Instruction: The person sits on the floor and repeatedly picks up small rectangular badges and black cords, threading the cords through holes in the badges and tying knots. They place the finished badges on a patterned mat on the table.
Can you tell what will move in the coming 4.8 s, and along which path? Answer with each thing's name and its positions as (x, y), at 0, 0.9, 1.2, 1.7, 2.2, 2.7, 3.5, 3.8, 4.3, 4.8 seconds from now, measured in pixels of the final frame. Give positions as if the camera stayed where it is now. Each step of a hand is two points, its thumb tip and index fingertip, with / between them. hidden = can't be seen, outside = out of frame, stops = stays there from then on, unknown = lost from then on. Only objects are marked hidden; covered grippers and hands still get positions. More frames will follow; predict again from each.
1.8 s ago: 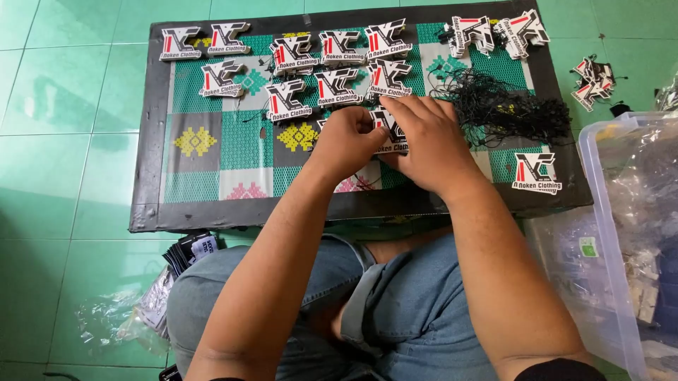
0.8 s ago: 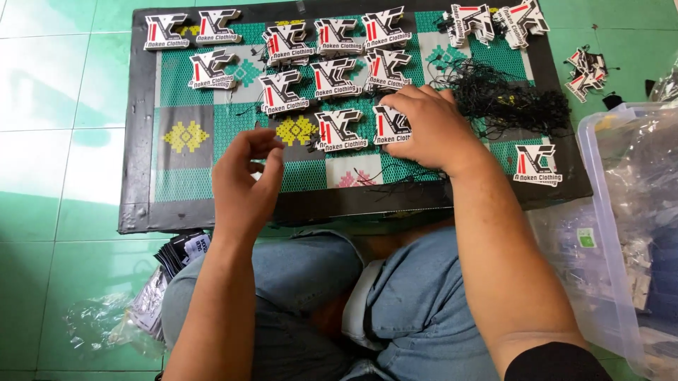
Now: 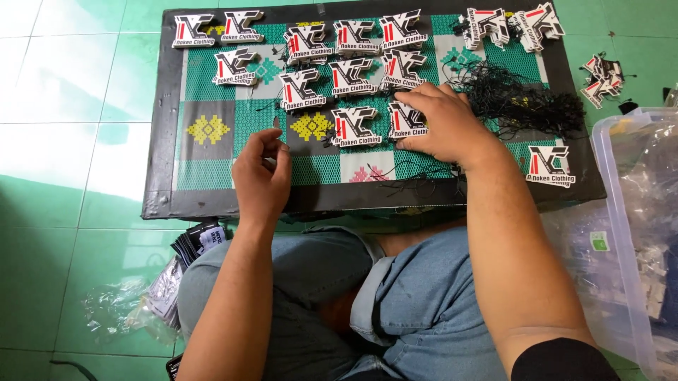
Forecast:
stack of white logo badges: (234, 68) (234, 68) (241, 68) (242, 72) (288, 148) (302, 180) (309, 183) (278, 167) (247, 164) (249, 167)
left hand: (279, 149)/(279, 133) (240, 67)/(204, 65) (246, 70)/(215, 71) (253, 78)/(217, 65) (304, 156)/(287, 148) (313, 186)/(305, 174) (317, 183)/(310, 181) (282, 168)/(279, 175) (239, 160)/(233, 164) (315, 175)/(315, 158)
right hand: (399, 148)/(397, 98) (396, 124)/(398, 96) (397, 122)/(397, 98) (395, 126)/(394, 102) (326, 176)/(319, 130) (320, 183)/(299, 171) (325, 183)/(305, 174) (378, 149)/(367, 136) (419, 167)/(410, 165) (458, 165)/(459, 158)

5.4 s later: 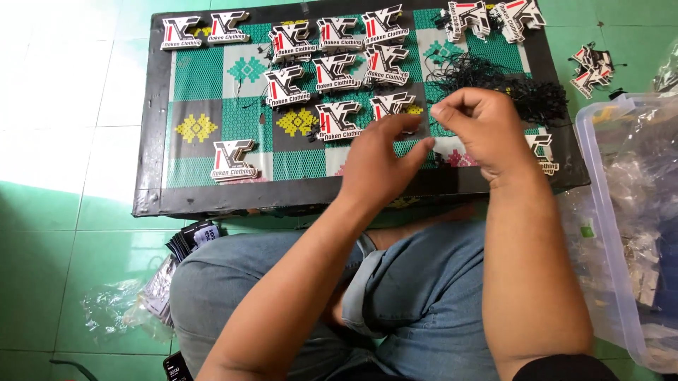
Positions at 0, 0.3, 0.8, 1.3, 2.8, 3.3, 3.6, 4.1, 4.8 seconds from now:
white logo badge: hidden hidden hidden hidden (229, 150) (316, 140) (315, 145) (317, 144) (321, 145)
thin black cord: (429, 119) (420, 118) (377, 133) (343, 165) (330, 151) (329, 141) stops
left hand: (430, 142)/(422, 122) (421, 126)/(419, 120) (344, 159)/(345, 154) (345, 172)/(343, 168) (228, 154)/(205, 140) (312, 150)/(305, 145) (317, 152)/(309, 145) (318, 153)/(312, 145) (321, 152)/(315, 147)
right hand: (435, 110)/(433, 107) (417, 101)/(417, 103) (409, 112)/(409, 114) (336, 174)/(316, 150) (338, 144)/(334, 152) (340, 144)/(337, 151) (338, 142)/(335, 151) (340, 143)/(337, 150) (340, 139)/(337, 144)

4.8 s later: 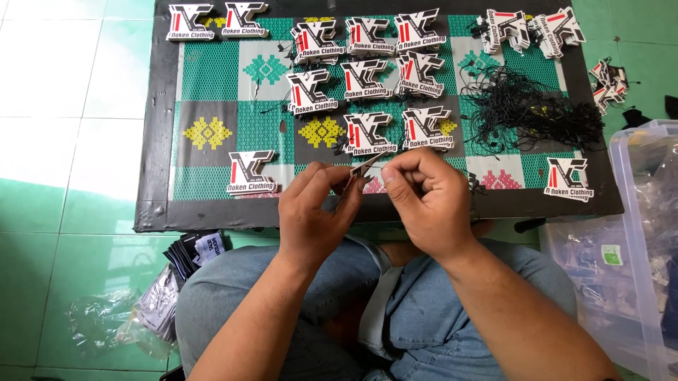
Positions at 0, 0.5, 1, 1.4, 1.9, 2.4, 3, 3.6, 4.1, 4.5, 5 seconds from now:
white logo badge: (360, 170) (365, 177) (366, 184) (354, 174) (380, 212) (334, 163) (301, 145) (309, 145) stops
thin black cord: (374, 167) (372, 175) (380, 181) (378, 177) hidden hidden hidden hidden hidden hidden hidden
left hand: (359, 178)/(355, 173) (358, 181)/(368, 168) (360, 183)/(372, 177) (348, 176)/(356, 170) (364, 211)/(364, 200) (325, 162)/(323, 152) (291, 141)/(281, 118) (308, 141)/(295, 132) (261, 171)/(223, 162) (255, 171)/(223, 166) (250, 167)/(217, 163)
right hand: (387, 167)/(381, 173) (379, 178)/(383, 166) (387, 171)/(382, 176) (392, 174)/(394, 183) (386, 178)/(383, 181) (342, 195)/(340, 195) (395, 166)/(388, 154) (419, 190)/(410, 178) (390, 186)/(397, 189) (396, 175)/(403, 179) (404, 176)/(398, 170)

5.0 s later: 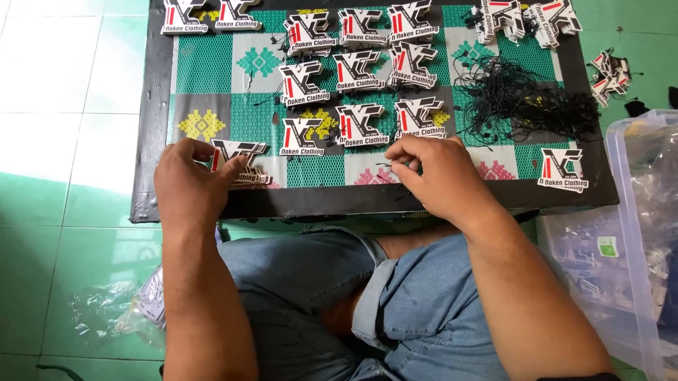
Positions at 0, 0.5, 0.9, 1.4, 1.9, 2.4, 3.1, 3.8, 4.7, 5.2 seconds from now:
white logo badge: (238, 158) (226, 146) (228, 132) (333, 151) (332, 152) (335, 153) (340, 154) (346, 163) stops
thin black cord: (385, 165) (386, 173) (380, 172) (381, 172) (375, 175) (375, 175) (373, 171) (367, 160) (375, 166) (377, 169)
left hand: (243, 158)/(210, 155) (227, 144)/(222, 155) (226, 129)/(232, 142) (327, 156)/(332, 158) (326, 155)/(332, 154) (328, 156)/(334, 157) (332, 158)/(337, 157) (350, 167)/(348, 164) stops
right hand: (396, 166)/(390, 161) (393, 170)/(384, 167) (389, 172)/(389, 170) (386, 162)/(387, 163) (382, 167)/(378, 173) (381, 167)/(382, 175) (385, 168)/(375, 166) (377, 163)/(376, 158) (379, 172)/(372, 166) (383, 177)/(378, 167)

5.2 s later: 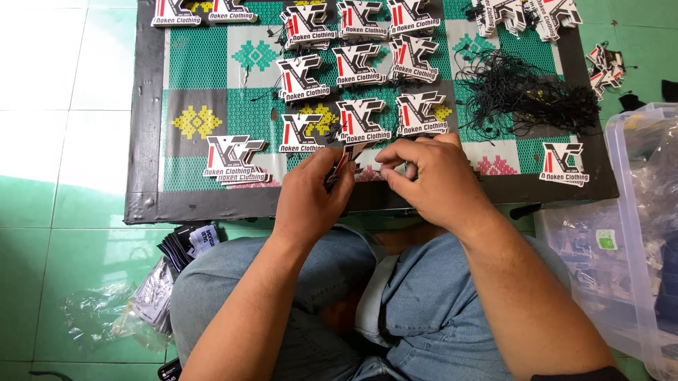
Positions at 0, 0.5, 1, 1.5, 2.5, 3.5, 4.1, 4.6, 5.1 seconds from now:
white logo badge: (344, 163) (345, 163) (353, 166) (355, 167) (357, 169) (355, 170) (353, 172) (356, 173) (359, 174)
thin black cord: (380, 166) (378, 162) (370, 153) (368, 162) (366, 160) (367, 164) (364, 162) (371, 158) (376, 168)
left hand: (348, 165)/(348, 159) (349, 165)/(347, 159) (355, 170)/(350, 165) (356, 172)/(350, 164) (356, 175)/(355, 163) (359, 175)/(353, 165) (364, 175)/(358, 161) (364, 174)/(368, 156) (362, 177)/(366, 170)
right hand: (387, 174)/(382, 164) (387, 168)/(383, 163) (385, 152)/(373, 146) (372, 152)/(376, 158) (376, 151)/(368, 144) (371, 151)/(372, 157) (370, 152)/(369, 154) (374, 156)/(369, 150) (372, 170)/(368, 166)

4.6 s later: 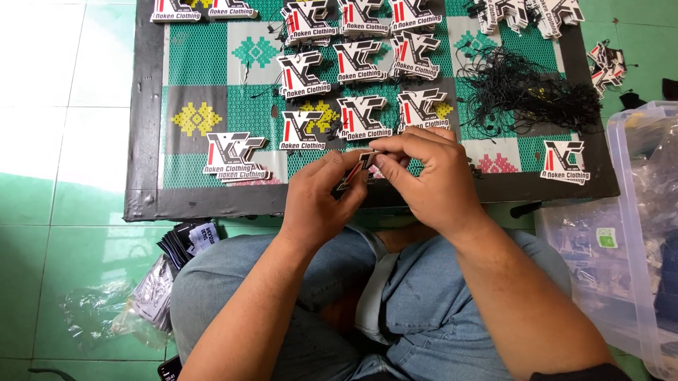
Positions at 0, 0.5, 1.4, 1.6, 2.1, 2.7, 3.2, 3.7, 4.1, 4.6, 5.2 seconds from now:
white logo badge: (357, 170) (360, 172) (333, 150) (334, 150) (333, 156) (291, 131) (330, 145) (345, 159) (353, 164) (349, 158) (330, 141)
left hand: (365, 172)/(369, 154) (363, 175)/(367, 168) (331, 158)/(336, 154) (332, 159)/(334, 152) (324, 155)/(319, 158) (281, 131)/(276, 128) (329, 143)/(322, 134) (336, 153)/(334, 146) (344, 160)/(342, 152) (340, 153)/(338, 147) (320, 144)/(317, 142)
right hand: (375, 154)/(371, 147) (373, 167)/(369, 164) (399, 142)/(396, 138) (405, 141)/(400, 141) (344, 179)/(343, 171) (354, 164)/(349, 155) (363, 153)/(355, 118) (349, 155)/(343, 152) (353, 158)/(346, 150) (353, 153)/(346, 154) (346, 163)/(341, 157)

